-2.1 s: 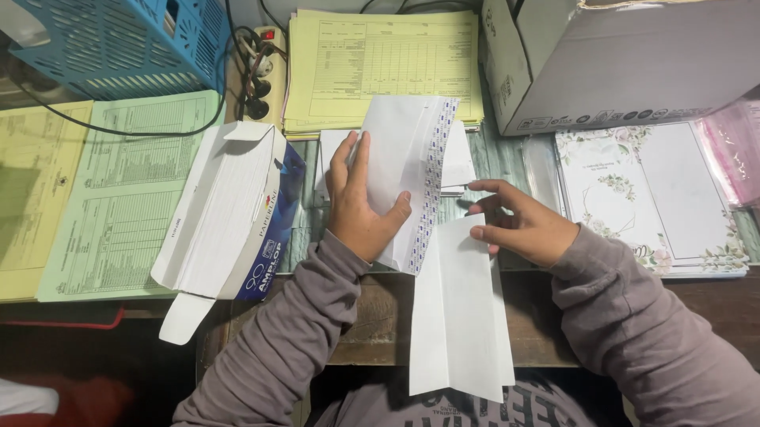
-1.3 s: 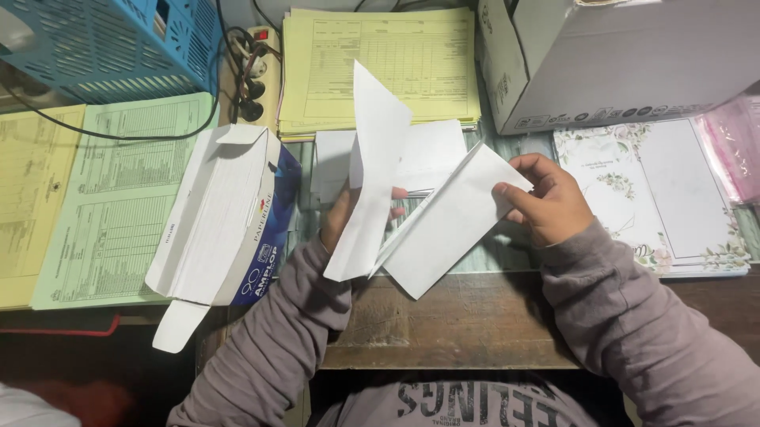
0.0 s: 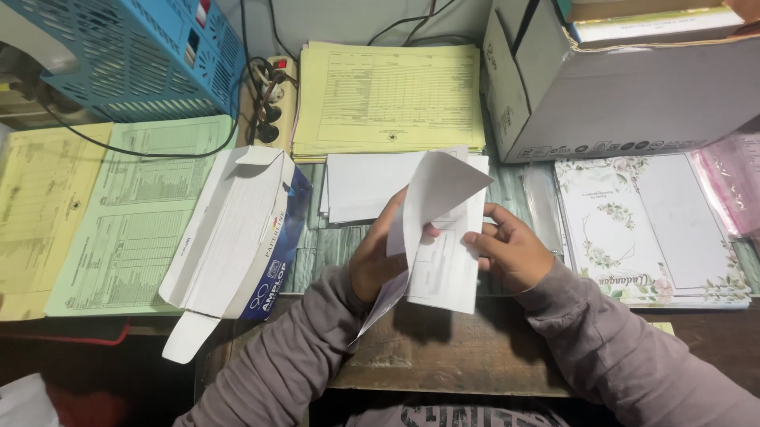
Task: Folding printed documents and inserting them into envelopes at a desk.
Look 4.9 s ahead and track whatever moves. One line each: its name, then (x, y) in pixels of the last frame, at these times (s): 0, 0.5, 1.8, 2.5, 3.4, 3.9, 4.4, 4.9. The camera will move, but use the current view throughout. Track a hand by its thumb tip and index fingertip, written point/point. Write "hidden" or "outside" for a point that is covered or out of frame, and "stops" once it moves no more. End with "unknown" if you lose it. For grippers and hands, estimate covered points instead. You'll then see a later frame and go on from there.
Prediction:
folded printed document: (449, 251) (510, 211) (475, 204) (473, 226) (483, 231) (485, 227) (476, 231) hidden
white envelope with patterned flap strip: (418, 225) (392, 198) (403, 200) (406, 211) (409, 209) (423, 209) (432, 226) (448, 236)
left hand: (418, 264)/(424, 177) (395, 212)/(357, 161) (419, 225)/(374, 166) (433, 236)/(365, 156) (427, 237)/(358, 159) (444, 247)/(372, 162) (411, 220)/(391, 178) (430, 239)/(411, 186)
right hand: (467, 242)/(464, 216) (514, 204)/(515, 198) (466, 248)/(494, 178) (464, 237)/(469, 220) (476, 248)/(480, 184) (469, 255)/(470, 196) (476, 239)/(508, 160) (474, 247)/(482, 187)

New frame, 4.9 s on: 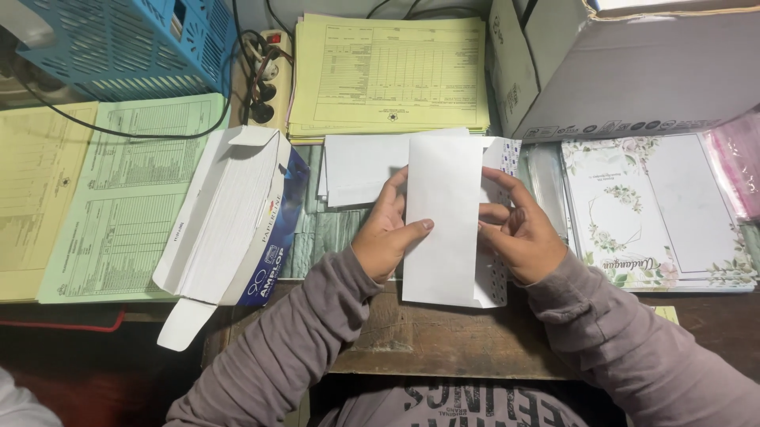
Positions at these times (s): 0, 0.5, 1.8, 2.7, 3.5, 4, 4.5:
white envelope with patterned flap strip: (449, 219) (439, 209) (419, 171) (407, 163) hidden hidden hidden
small bunch of white envelopes: (368, 166) (368, 166) (368, 166) (405, 200) (410, 177) (443, 205) (450, 210)
left hand: (430, 222)/(410, 168) (420, 215)/(390, 167) (384, 203)/(335, 157) (372, 202)/(337, 150) (358, 185)/(350, 162) (394, 196)/(367, 175) (395, 206)/(387, 181)
right hand: (475, 231)/(484, 168) (507, 208)/(512, 166) (475, 196)/(494, 156) (469, 197)/(464, 161) (499, 175)/(487, 162) (521, 184)/(524, 161) (505, 199)/(507, 173)

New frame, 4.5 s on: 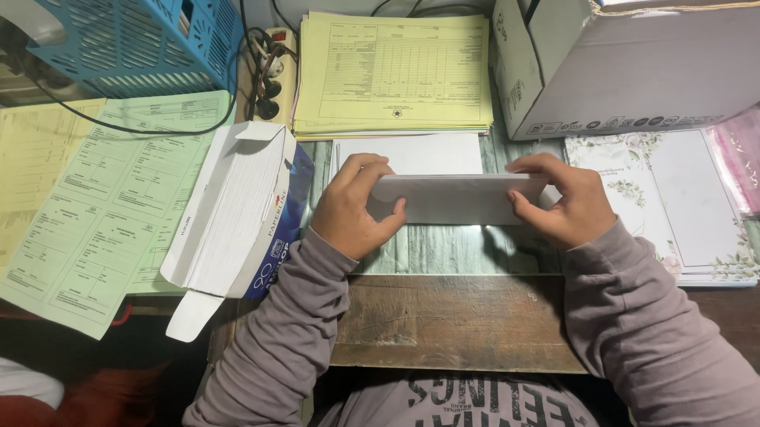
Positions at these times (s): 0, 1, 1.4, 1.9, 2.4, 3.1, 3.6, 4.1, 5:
small bunch of white envelopes: (457, 199) (494, 184) (507, 182) (521, 175) (510, 204) (493, 170) (650, 128) (655, 108) (637, 117)
blue and white envelope box: (239, 213) (239, 213) (263, 199) (266, 244) (342, 281) (371, 289) (457, 261) stops
left hand: (401, 200)/(393, 174) (467, 295)/(466, 242) (293, 227)/(210, 178) (279, 266)/(236, 217) (327, 317)/(328, 241) (368, 324)/(381, 261) (437, 317)/(473, 238) (445, 309)/(437, 261) (426, 316)/(433, 273)
right hand: (509, 193)/(512, 167) (488, 196)/(495, 183) (509, 196)/(513, 171) (523, 189)/(523, 163) (526, 198)/(513, 164) (511, 180)/(513, 132) (642, 159)/(690, 125) (675, 141)/(704, 107) (660, 144)/(702, 105)

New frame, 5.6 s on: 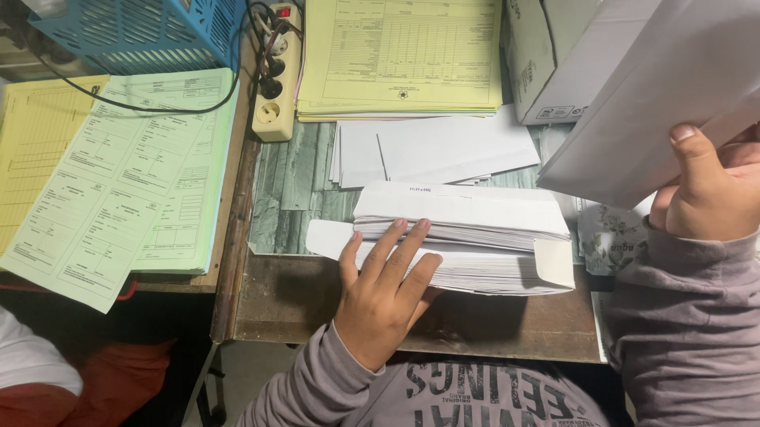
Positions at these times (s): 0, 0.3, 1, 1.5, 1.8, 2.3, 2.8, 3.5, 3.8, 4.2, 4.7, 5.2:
small bunch of white envelopes: (653, 101) (653, 97) (663, 101) (665, 101) (660, 100) (659, 100) (661, 96) (663, 96) (666, 97) (647, 105) (636, 108) (638, 108)
plain white envelope: hidden hidden hidden hidden hidden hidden hidden hidden hidden hidden (461, 228) (451, 200)
left hand: (422, 289)/(431, 265) (415, 275)/(438, 257) (409, 272)/(434, 272) (429, 273)/(442, 264) (425, 253)/(442, 262) (429, 259)/(442, 263) (416, 259)/(436, 276) (459, 323)/(405, 216) (441, 302)/(406, 213) (374, 222)/(380, 226) (365, 210)/(373, 235) (339, 161)/(335, 142)
right hand: (684, 124)/(707, 99) (675, 129)/(720, 89) (665, 130)/(731, 83) (666, 129)/(729, 85) (662, 128)/(728, 81) (664, 126)/(730, 79) (659, 129)/(716, 85) (661, 128)/(718, 91) (658, 126)/(714, 95) (643, 133)/(710, 96) (631, 133)/(682, 98) (628, 134)/(681, 104)

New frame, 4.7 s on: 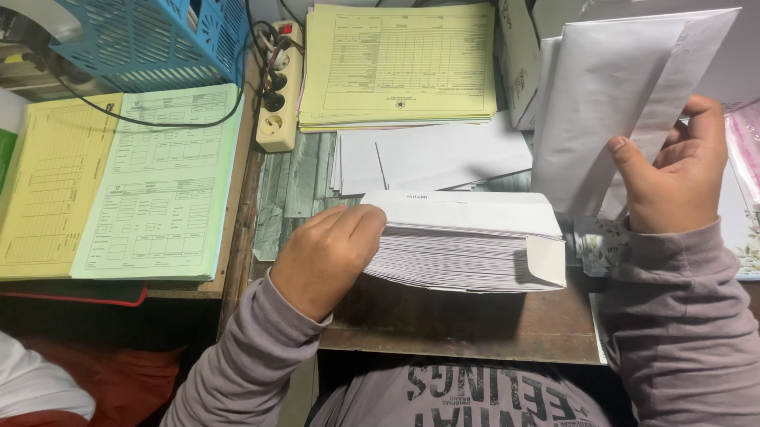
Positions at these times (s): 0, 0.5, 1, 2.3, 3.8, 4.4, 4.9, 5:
small bunch of white envelopes: (620, 113) (622, 113) (635, 114) (487, 120) hidden hidden hidden hidden
blue and white envelope box: (456, 249) (456, 249) (456, 249) (456, 249) (456, 249) (454, 254) (459, 266) (459, 263)
plain white envelope: (451, 231) (437, 204) (390, 114) (393, 166) hidden hidden hidden hidden
left hand: (360, 216)/(368, 240) (330, 170)/(327, 153) (298, 108)/(297, 99) (337, 139)/(346, 124) (336, 180)/(334, 188) (396, 319)/(363, 221) (396, 342)/(386, 254) (389, 348)/(387, 256)
right hand: (616, 136)/(663, 102) (614, 138)/(662, 108) (626, 136)/(674, 103) (532, 134)/(513, 78) (532, 251)/(509, 225) (525, 316)/(554, 239) (496, 303)/(507, 244) (506, 308)/(540, 237)

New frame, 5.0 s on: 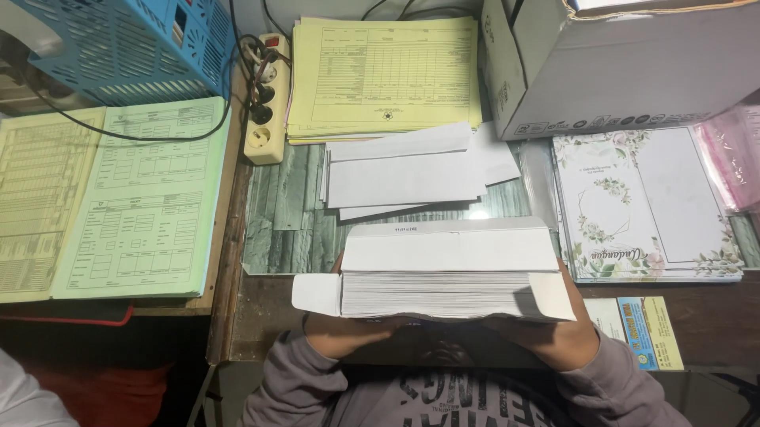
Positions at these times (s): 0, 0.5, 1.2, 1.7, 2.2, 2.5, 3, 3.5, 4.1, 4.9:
blue and white envelope box: (448, 279) (444, 297) stops
stack of white envelopes: (406, 171) (406, 171) (402, 176) (401, 179) (394, 184) (394, 184) (402, 189) (410, 180) stops
left hand: (381, 367)/(376, 274) (280, 319)/(313, 240) (367, 190)/(317, 163) (358, 189)/(311, 164) (363, 194)/(311, 162) (364, 198)/(318, 164) (347, 191)/(322, 162) (352, 196)/(332, 160) (354, 202)/(334, 152) (359, 194)/(334, 155)
right hand: (495, 323)/(525, 252) (559, 337)/(541, 247) (490, 180)/(495, 152) (488, 185)/(493, 155) (469, 194)/(472, 158) (475, 195)/(472, 152) (458, 197)/(459, 157) (472, 185)/(474, 145) (488, 195)/(479, 138) (466, 185)/(477, 153)

